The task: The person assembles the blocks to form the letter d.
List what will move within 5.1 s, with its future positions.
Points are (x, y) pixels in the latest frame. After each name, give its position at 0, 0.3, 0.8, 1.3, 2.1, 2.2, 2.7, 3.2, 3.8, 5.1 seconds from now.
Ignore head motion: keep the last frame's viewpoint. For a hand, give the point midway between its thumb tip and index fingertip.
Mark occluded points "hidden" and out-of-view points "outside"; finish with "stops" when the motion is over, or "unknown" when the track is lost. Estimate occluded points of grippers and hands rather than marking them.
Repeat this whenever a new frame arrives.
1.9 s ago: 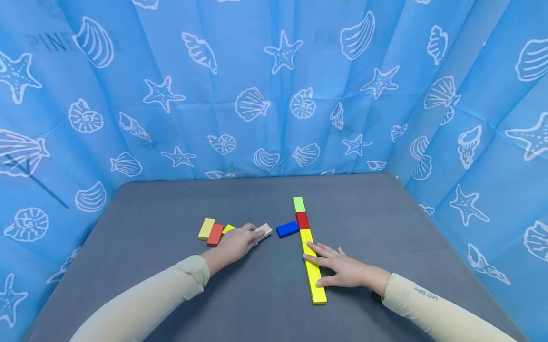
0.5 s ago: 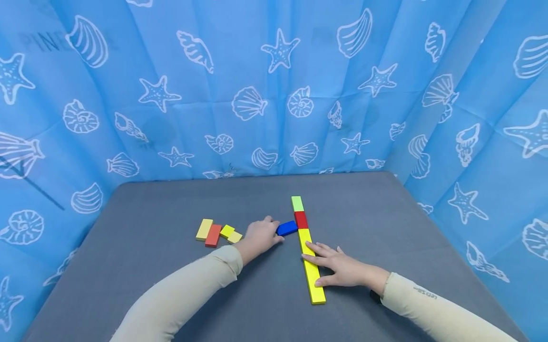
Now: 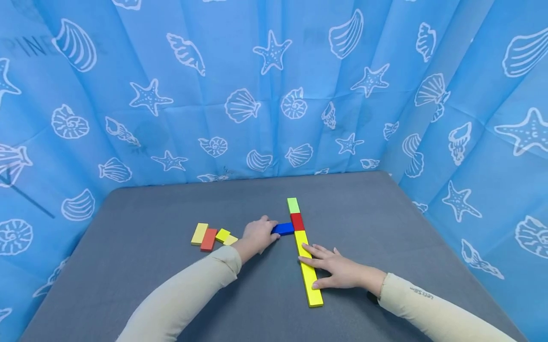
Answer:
orange block: hidden hidden hidden hidden hidden hidden hidden hidden (202, 276) (234, 256)
left hand: (284, 231) (275, 239) (273, 238) (280, 233) (274, 235) (274, 236) (274, 238) (274, 236) (241, 247) (240, 265)

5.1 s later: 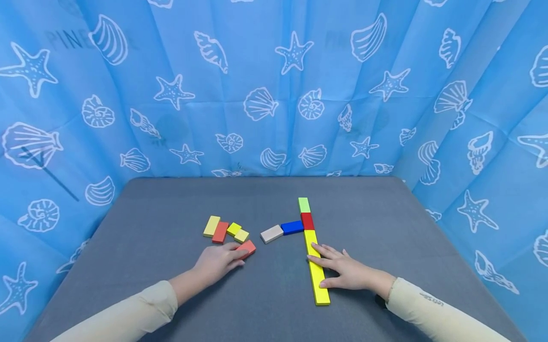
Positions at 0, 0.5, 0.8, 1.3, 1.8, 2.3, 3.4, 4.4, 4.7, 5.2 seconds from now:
pale yellow rectangular block: (211, 226) (211, 226) (211, 226) (211, 226) (211, 226) (211, 226) (211, 227) (203, 230) (203, 231) (201, 234)
left hand: (251, 260) (258, 260) (261, 258) (263, 258) (264, 257) (248, 255) (218, 230) (214, 235) (213, 235) (209, 240)

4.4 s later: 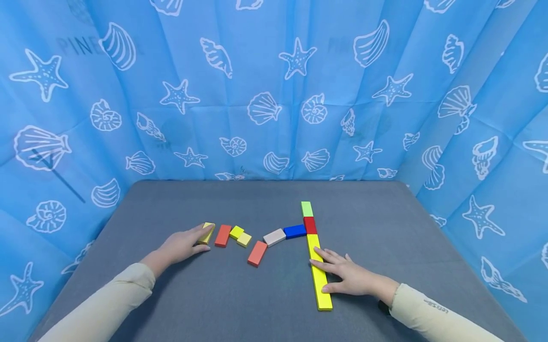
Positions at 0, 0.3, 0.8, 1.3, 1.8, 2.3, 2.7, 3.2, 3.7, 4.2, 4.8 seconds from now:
pale yellow rectangular block: (206, 233) (206, 233) (204, 236) (214, 259) (229, 274) (240, 278) (243, 278) (252, 279) stops
left hand: (217, 237) (215, 238) (212, 242) (220, 267) (237, 282) (249, 287) (249, 290) (263, 287) (265, 286) (265, 282) (238, 251)

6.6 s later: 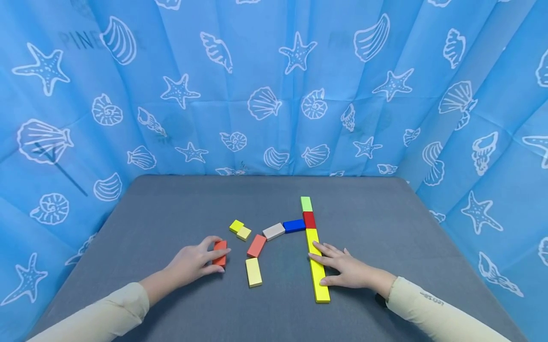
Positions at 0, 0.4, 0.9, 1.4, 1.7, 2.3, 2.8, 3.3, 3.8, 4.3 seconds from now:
orange block: (220, 253) (235, 267) (257, 281) (273, 291) (274, 297) (279, 302) (279, 299) (274, 294) stops
left hand: (234, 262) (249, 276) (272, 291) (288, 302) (285, 303) (290, 313) (282, 307) (280, 316) (279, 315) (277, 310)

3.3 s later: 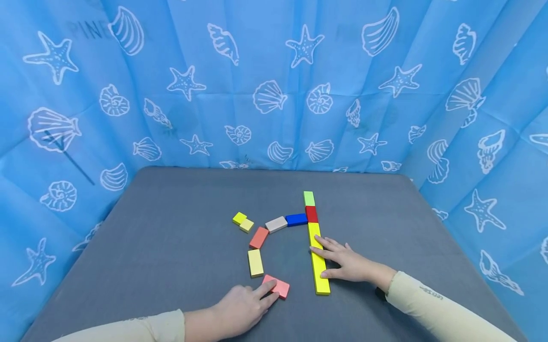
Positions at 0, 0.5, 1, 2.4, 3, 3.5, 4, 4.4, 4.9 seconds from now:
left hand: (281, 307) (280, 306) (278, 301) (271, 291) (264, 279) (264, 281) (266, 280) (261, 255) (266, 256)

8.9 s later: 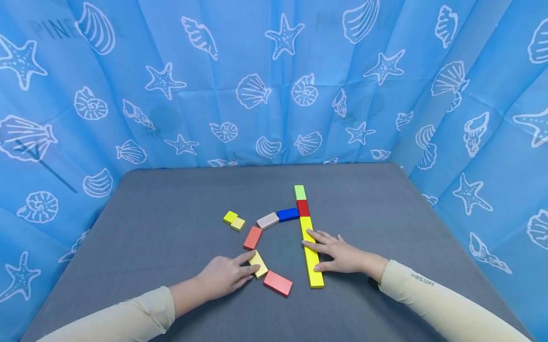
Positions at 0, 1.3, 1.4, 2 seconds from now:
left hand: (262, 274) (281, 300) stops

